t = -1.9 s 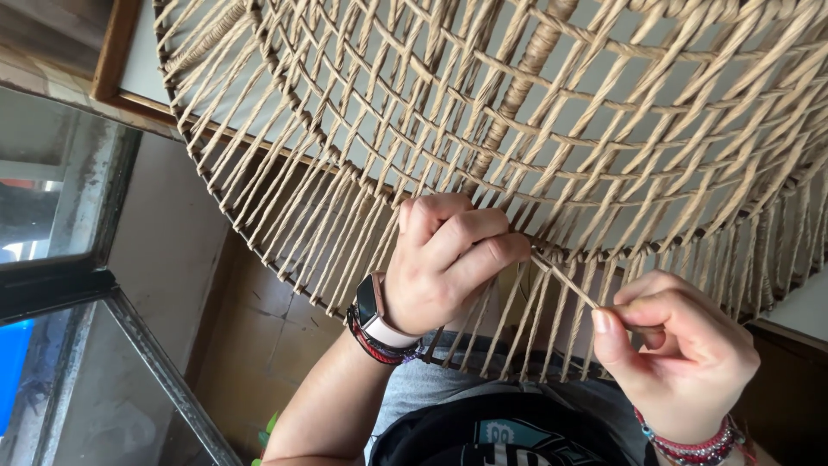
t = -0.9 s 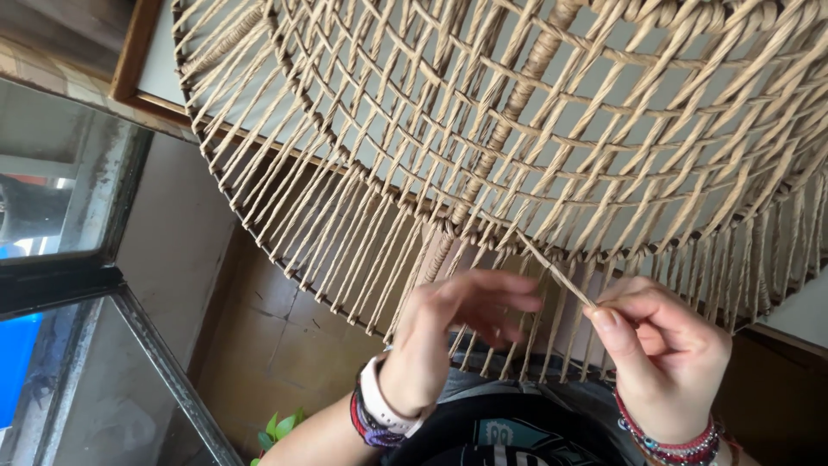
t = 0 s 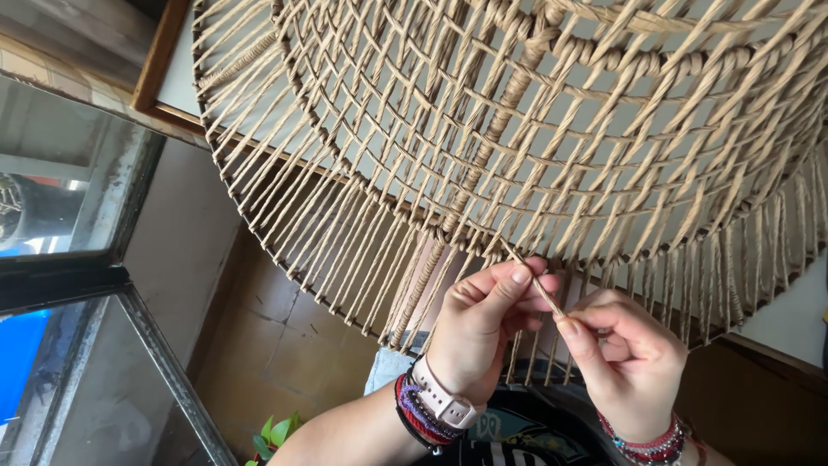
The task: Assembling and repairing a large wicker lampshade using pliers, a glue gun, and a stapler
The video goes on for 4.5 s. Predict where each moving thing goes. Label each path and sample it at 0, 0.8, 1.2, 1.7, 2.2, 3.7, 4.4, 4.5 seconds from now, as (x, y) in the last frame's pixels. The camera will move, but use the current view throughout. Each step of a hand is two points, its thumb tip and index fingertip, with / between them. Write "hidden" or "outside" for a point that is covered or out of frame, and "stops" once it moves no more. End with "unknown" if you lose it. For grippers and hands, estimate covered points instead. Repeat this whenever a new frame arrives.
yellow and black pliers: hidden outside outside outside (695, 310) (587, 281) stops
loose tan wicker strand: (541, 287) (538, 296) (536, 313) (543, 311) (524, 324) (486, 320) stops
left hand: (525, 272)/(543, 268) (517, 271)/(531, 265) (498, 261)/(510, 262) (503, 261)/(515, 264) (506, 265)/(519, 266) (442, 279)/(447, 308) (479, 278)/(506, 295) (494, 266)/(514, 279)
right hand: (565, 319)/(568, 331) (565, 327)/(564, 317) (758, 326)/(790, 296) (806, 342)/outside (721, 348)/(701, 302) (613, 314)/(596, 273) (606, 318)/(592, 284) (610, 320)/(590, 291)

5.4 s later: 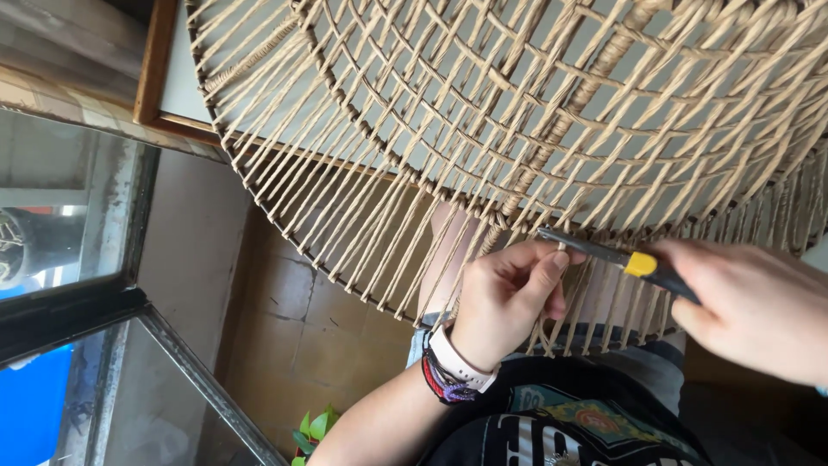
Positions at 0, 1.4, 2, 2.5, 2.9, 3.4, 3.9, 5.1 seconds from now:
yellow and black pliers: (631, 261) (625, 270) (635, 262) (626, 267) outside outside outside outside
loose tan wicker strand: (549, 298) (556, 304) (558, 303) (567, 318) hidden hidden hidden hidden
left hand: (561, 259)/(578, 259) (570, 270)/(574, 285) (569, 274)/(588, 256) (581, 278)/(584, 280) (677, 285)/(646, 293) outside outside outside
right hand: (685, 291)/(661, 272) (685, 290)/(669, 273) (677, 296)/(670, 294) (686, 289)/(667, 276) outside outside outside outside

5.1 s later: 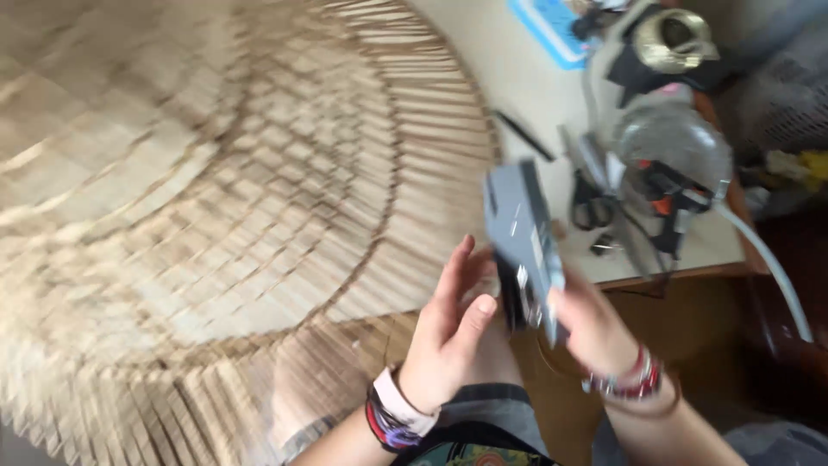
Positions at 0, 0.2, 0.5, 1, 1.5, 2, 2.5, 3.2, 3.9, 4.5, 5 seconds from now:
gray stapler: (524, 243) (409, 345) (331, 413) (386, 337) (366, 364) (354, 379) (342, 379) (351, 378) (386, 374) (378, 421) outside
loose tan wicker strand: hidden hidden hidden (223, 398) (226, 381) (220, 377) (223, 376) (217, 378) (225, 381) hidden hidden
left hand: (493, 309)/(468, 243) (433, 373)/(398, 301) outside/(276, 392) (210, 403)/(231, 411) (201, 397)/(215, 403) (189, 403)/(204, 398) (194, 403)/(204, 399) (186, 402)/(196, 407) (201, 406)/(209, 396) (409, 449)/(328, 349) outside/(331, 400)
right hand: (548, 303)/(513, 270) (433, 398)/(425, 312) (369, 427)/(357, 361) (399, 397)/(399, 392) (377, 384)/(372, 351) (355, 400)/(357, 365) (339, 409)/(348, 366) (349, 404)/(353, 368) (385, 400)/(389, 357) outside/(387, 399) (540, 282)/(568, 271)

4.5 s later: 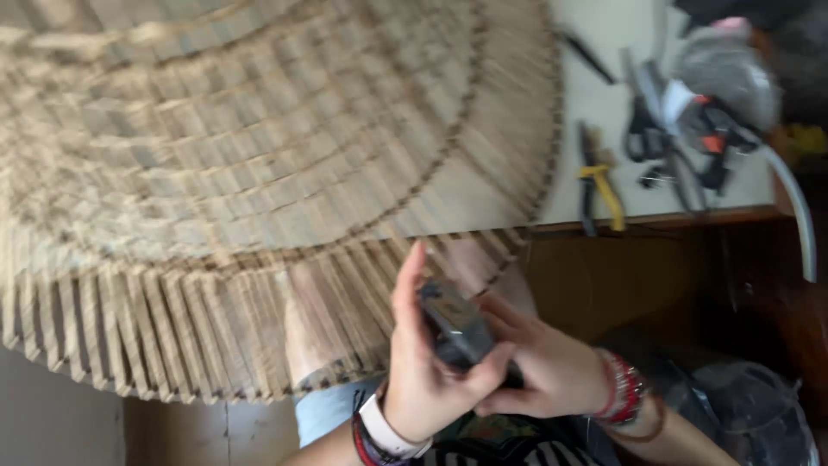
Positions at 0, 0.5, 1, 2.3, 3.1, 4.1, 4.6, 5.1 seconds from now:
yellow and black pliers: (594, 176) (591, 172) (510, 230) (423, 275) (593, 181) (581, 178) stops
gray stapler: (459, 326) (428, 371) (214, 409) (193, 387) (554, 327) (506, 317) outside (303, 423)
black tweezers: (586, 57) (586, 57) (586, 57) (586, 57) (586, 57) (582, 63) (410, 353) (415, 343)
loose tan wicker strand: hidden hidden (279, 346) (288, 275) hidden hidden (328, 314) (328, 314)
left hand: (504, 349)/(409, 248) (464, 363)/(426, 296) (239, 381)/(234, 365) (270, 296)/(284, 297) (567, 250)/(561, 227) (504, 212)/(547, 253) (356, 396)/(347, 416) (345, 450)/(343, 441)
right hand: (474, 382)/(456, 309) (577, 214)/(608, 203) (530, 262)/(515, 228) (451, 310)/(424, 256) (579, 219)/(608, 183) (600, 94)/(598, 76) (414, 388)/(393, 370) (406, 382)/(388, 363)

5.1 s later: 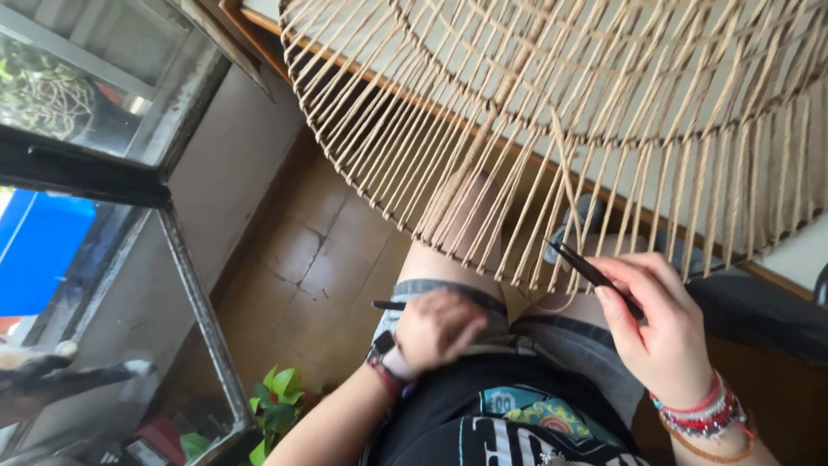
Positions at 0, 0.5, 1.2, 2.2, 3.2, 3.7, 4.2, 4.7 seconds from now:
black tweezers: (596, 278) (685, 119) outside (560, 8) outside outside outside outside
loose tan wicker strand: (569, 181) (564, 169) (548, 140) (550, 138) (549, 138) (549, 130) (547, 124) (544, 126)
left hand: (485, 318)/(481, 313) (557, 138)/(577, 139) (549, 145)/(549, 137) (541, 143)/(550, 128) (545, 145)/(545, 134) (541, 139)/(542, 128) (539, 133)/(541, 124) (537, 134)/(540, 122)
right hand: (610, 286)/(598, 263) (681, 214)/(679, 191) (630, 149)/(620, 120) (633, 169)/(622, 136) (625, 169)/(597, 130) (622, 162)/(604, 136) (619, 173)/(599, 144) (616, 169)/(592, 144)

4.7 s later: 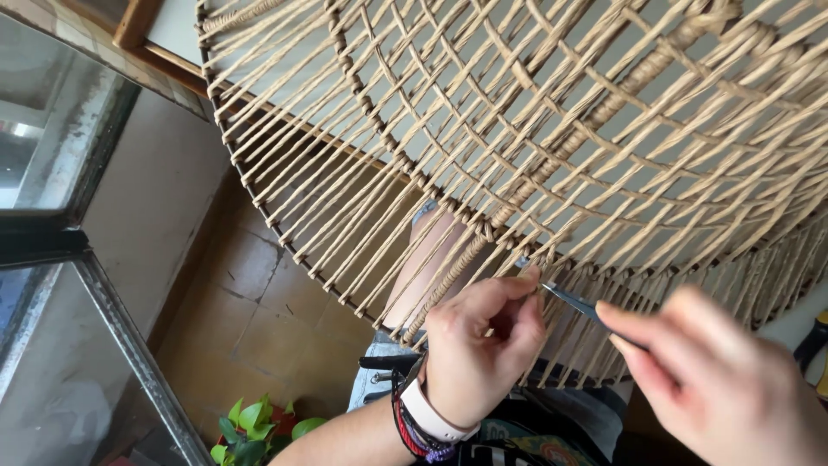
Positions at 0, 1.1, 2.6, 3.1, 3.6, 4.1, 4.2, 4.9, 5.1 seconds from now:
black tweezers: (595, 315) (613, 313) (612, 303) (606, 297) (635, 309) (587, 289) (583, 287) (586, 288) (601, 295)
left hand: (537, 298)/(539, 282) (539, 302)/(539, 285) (536, 292)/(547, 262) (535, 291)/(546, 263) (547, 279)/(546, 272) (543, 282)/(544, 274) (542, 282)/(543, 272) stops
right hand: (626, 346)/(599, 309) (615, 338)/(593, 305) (631, 316)/(621, 290) (629, 314)/(616, 284) (628, 322)/(616, 291) (622, 316)/(610, 290) (629, 321)/(608, 290) (614, 313)/(602, 289) (616, 311)/(604, 293)

